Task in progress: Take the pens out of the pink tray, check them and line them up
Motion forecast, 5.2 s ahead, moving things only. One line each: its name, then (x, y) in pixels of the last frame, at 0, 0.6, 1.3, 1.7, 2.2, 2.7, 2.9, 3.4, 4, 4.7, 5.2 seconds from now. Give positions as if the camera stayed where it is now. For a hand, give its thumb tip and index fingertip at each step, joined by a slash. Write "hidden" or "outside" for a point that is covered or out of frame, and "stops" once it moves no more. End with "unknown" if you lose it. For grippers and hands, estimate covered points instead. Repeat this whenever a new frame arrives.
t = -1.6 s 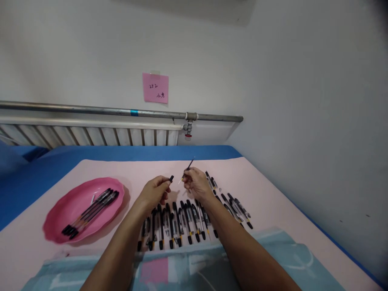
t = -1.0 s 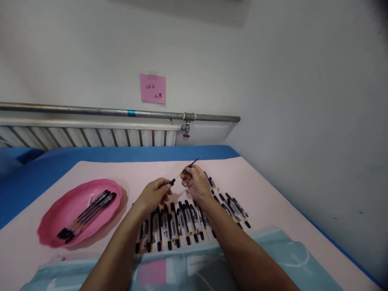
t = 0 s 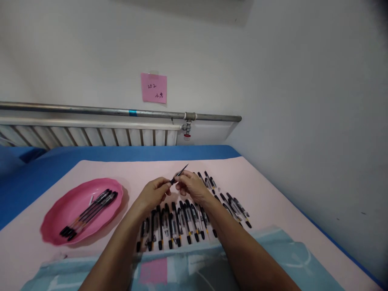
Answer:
black gel pen: (169, 184) (164, 181) (168, 188) (166, 188) (165, 191) (165, 190) (165, 189) (166, 189) (167, 190) (166, 186) (166, 186)
thin pen refill: (181, 172) (169, 177) hidden hidden hidden hidden hidden hidden hidden hidden hidden
left hand: (172, 182)/(172, 186) (170, 179)/(171, 183) (173, 186)/(171, 193) (171, 187)/(167, 195) (168, 191)/(166, 197) (169, 191)/(167, 197) (169, 190)/(166, 196) (168, 190)/(167, 195) (169, 191)/(168, 196) (169, 185)/(170, 188) (170, 184)/(172, 186)
right hand: (178, 175)/(177, 176) (189, 188)/(187, 190) (180, 184)/(176, 181) (179, 187)/(173, 183) (178, 189)/(170, 186) (175, 187)/(173, 183) (173, 186)/(173, 182) (172, 185)/(173, 183) (173, 186)/(174, 183) (196, 172)/(194, 174) (187, 184)/(186, 183)

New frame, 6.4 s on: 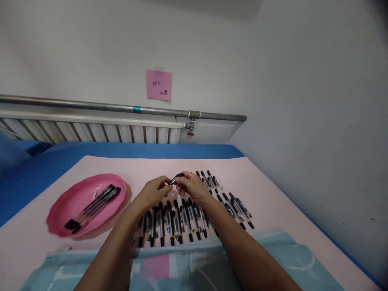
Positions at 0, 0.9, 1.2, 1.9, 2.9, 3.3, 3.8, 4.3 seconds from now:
black gel pen: (172, 182) (113, 188) (114, 188) (117, 181) hidden hidden hidden hidden
black gel pen: (192, 177) (192, 177) (192, 177) (192, 178) (155, 175) (164, 177) (175, 175) (177, 177)
thin pen refill: hidden hidden hidden hidden (193, 176) (188, 181) (199, 160) (195, 161)
left hand: (172, 185)/(173, 186) (114, 192)/(111, 197) (115, 190)/(111, 198) (123, 184)/(120, 188) (160, 169)/(158, 173) (171, 176)/(169, 181) (176, 174)/(180, 174) (179, 176)/(182, 177)
right hand: (175, 179)/(176, 181) (173, 181)/(173, 184) (191, 169)/(189, 171) (196, 184)/(194, 183) (197, 182)/(193, 181) (196, 188)/(193, 185) (193, 164)/(192, 165) (188, 166)/(187, 169)

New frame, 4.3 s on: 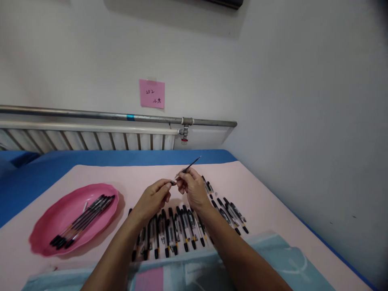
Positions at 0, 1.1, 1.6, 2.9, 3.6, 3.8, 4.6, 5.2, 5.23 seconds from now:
black gel pen: (170, 184) (163, 181) (164, 181) (169, 188) (169, 189) (170, 190) (170, 190) (168, 187) (168, 187)
thin pen refill: (188, 167) (166, 173) (168, 174) hidden hidden hidden hidden hidden hidden
left hand: (172, 183)/(175, 184) (164, 178)/(168, 180) (167, 179)/(170, 182) (172, 185)/(172, 191) (173, 187)/(172, 195) (173, 187)/(172, 195) (172, 188)/(172, 196) (170, 187)/(173, 182) (170, 187)/(173, 182)
right hand: (181, 173)/(180, 176) (195, 185)/(193, 185) (196, 197)/(192, 194) (174, 181)/(173, 178) (173, 182)/(176, 182) (173, 183)/(174, 183) (173, 181)/(175, 187) (190, 187)/(188, 186) (190, 188)/(187, 186)

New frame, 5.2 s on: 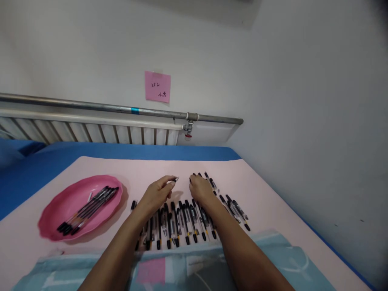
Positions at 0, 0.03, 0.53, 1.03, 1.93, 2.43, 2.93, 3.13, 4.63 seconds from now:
black gel pen: (172, 181) (172, 181) (171, 182) (170, 184) (110, 190) hidden hidden hidden hidden
black gel pen: (193, 175) (193, 175) (193, 175) (193, 175) (193, 175) (189, 177) (160, 177) (158, 177) (174, 179)
thin pen refill: hidden hidden hidden hidden hidden hidden (200, 182) hidden (192, 168)
clear pen cap with black clip: (191, 179) (190, 179) (183, 171) (176, 180) hidden hidden hidden hidden hidden
left hand: (174, 182)/(176, 177) (174, 182)/(176, 177) (173, 183)/(175, 179) (175, 185)/(175, 184) (114, 190)/(106, 200) (122, 180)/(119, 181) (166, 176)/(165, 181) (164, 176)/(163, 180) (176, 179)/(179, 179)
right hand: (193, 183)/(191, 181) (193, 184)/(190, 181) (183, 171)/(185, 171) (174, 181)/(175, 185) (202, 170)/(200, 172) (192, 183)/(190, 178) (167, 186)/(164, 183) (191, 180)/(190, 178) (195, 165)/(195, 166)

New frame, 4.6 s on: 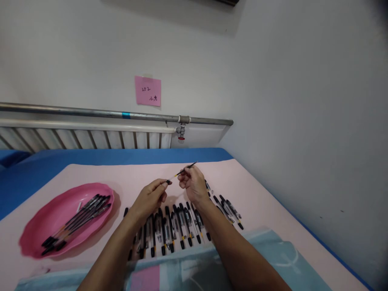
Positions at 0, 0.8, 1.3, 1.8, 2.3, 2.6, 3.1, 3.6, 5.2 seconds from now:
black gel pen: (166, 184) (160, 183) (160, 182) (166, 184) (165, 185) (165, 189) (165, 190) (163, 186) (89, 186)
thin pen refill: (184, 171) (165, 177) (165, 176) hidden hidden hidden hidden hidden hidden
clear pen cap with black clip: hidden hidden hidden hidden hidden hidden hidden (193, 183) (93, 182)
left hand: (168, 183)/(171, 182) (163, 182)/(166, 180) (163, 182)/(165, 180) (170, 185)/(172, 181) (169, 184)/(171, 183) (168, 187)/(170, 189) (169, 190)/(170, 194) (165, 187)/(168, 181) (96, 187)/(95, 189)
right hand: (186, 168)/(187, 169) (195, 182)/(193, 184) (199, 199)/(194, 195) (177, 173)/(175, 171) (172, 178)/(172, 176) (172, 183)/(172, 178) (171, 187)/(174, 183) (194, 186)/(192, 185) (164, 187)/(163, 190)

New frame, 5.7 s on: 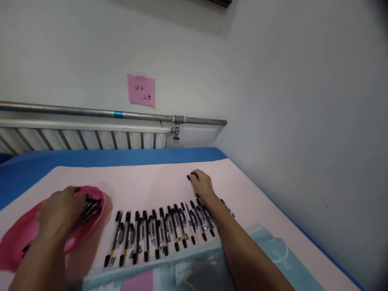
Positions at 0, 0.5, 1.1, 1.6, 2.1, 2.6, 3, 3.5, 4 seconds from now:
black gel pen: (190, 179) (190, 179) (162, 188) (163, 186) (173, 190) stops
thin pen refill: hidden hidden (196, 182) (190, 178) (188, 173) stops
right hand: (192, 175)/(189, 176) (192, 186)/(191, 184) (164, 198)/(161, 194) (194, 184)/(190, 180) (189, 172)/(186, 167) (188, 171)/(190, 169) (189, 171)/(190, 170) (187, 173)/(188, 172) (185, 174)/(187, 173)

